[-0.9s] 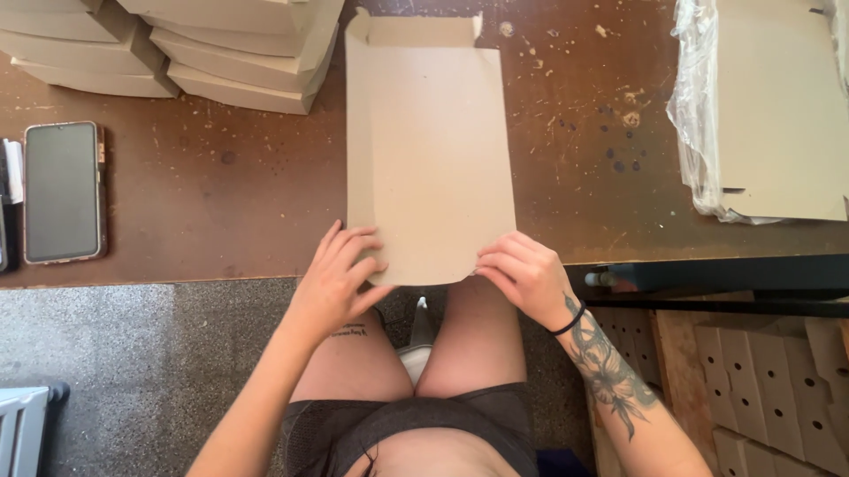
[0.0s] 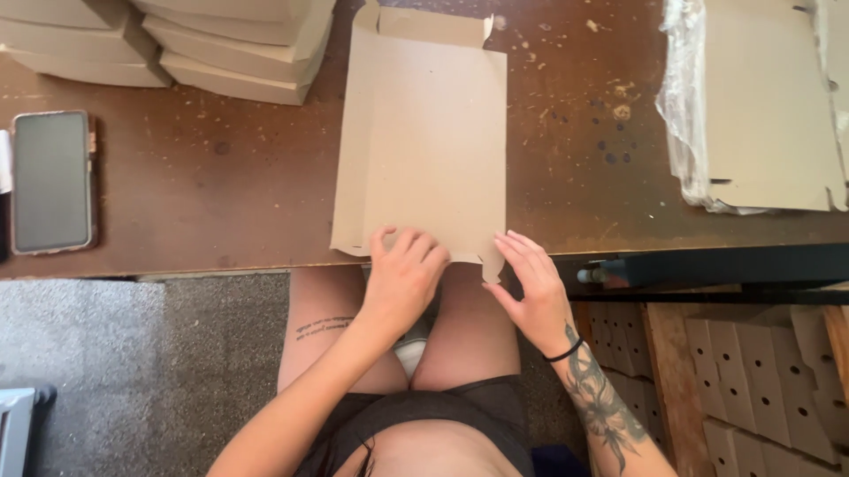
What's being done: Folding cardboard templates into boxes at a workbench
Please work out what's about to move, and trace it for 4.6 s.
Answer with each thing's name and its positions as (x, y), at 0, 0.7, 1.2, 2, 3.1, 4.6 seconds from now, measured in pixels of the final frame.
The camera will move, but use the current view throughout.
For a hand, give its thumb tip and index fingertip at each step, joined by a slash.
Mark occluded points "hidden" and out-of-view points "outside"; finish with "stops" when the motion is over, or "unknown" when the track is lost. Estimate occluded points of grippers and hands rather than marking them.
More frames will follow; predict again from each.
brown cardboard box template: (424, 143) (463, 181) (457, 217) (447, 174) (455, 152) (462, 180)
left hand: (447, 262)/(441, 262) (383, 282)/(400, 281) (368, 310)/(369, 270) (373, 270)/(353, 264) (481, 270)/(472, 271) (523, 296)/(513, 291)
right hand: (483, 280)/(494, 239) (524, 255)/(527, 244) (536, 297)/(530, 274) (553, 222)/(570, 218) (499, 277)/(504, 280) (551, 308)/(551, 306)

